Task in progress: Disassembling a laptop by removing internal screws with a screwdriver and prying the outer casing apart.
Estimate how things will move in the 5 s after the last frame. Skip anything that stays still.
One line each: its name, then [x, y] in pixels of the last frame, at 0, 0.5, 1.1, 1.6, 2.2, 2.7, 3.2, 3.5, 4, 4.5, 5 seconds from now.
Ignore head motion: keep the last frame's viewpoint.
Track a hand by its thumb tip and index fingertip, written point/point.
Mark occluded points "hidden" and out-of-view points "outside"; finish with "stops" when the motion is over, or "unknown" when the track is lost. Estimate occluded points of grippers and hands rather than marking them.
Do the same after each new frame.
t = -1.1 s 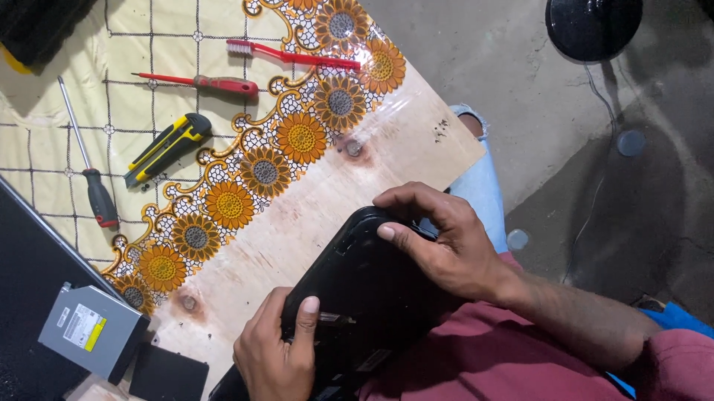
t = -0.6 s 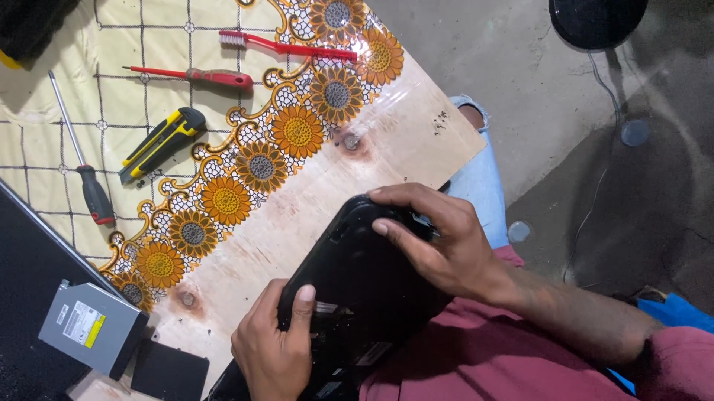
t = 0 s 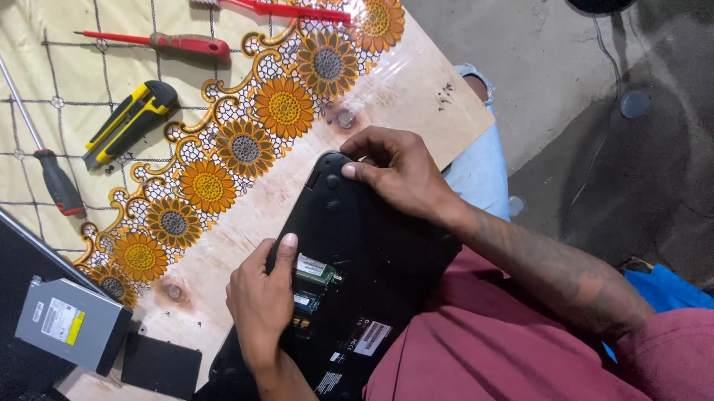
black laptop with open memory compartment: [340, 287] [334, 281] [336, 287] [342, 299] [329, 316] [319, 316] [323, 296] [337, 281] [323, 293] [272, 330] [258, 354]
left hand: [290, 236]/[289, 267] [289, 228]/[285, 264] [293, 244]/[285, 272] [312, 301]/[300, 292] [338, 309]/[323, 263] [322, 290]/[319, 252] [309, 252]/[304, 210] [320, 233]/[305, 196] [213, 350]/[187, 346] [221, 365]/[209, 360] [228, 364]/[203, 365]
right hand: [344, 169]/[342, 155] [343, 167]/[340, 153] [350, 185]/[346, 158] [374, 244]/[392, 209] [388, 257]/[413, 219] [391, 215]/[392, 202] [338, 212]/[336, 173] [347, 178]/[349, 150] [361, 164]/[356, 136] unknown

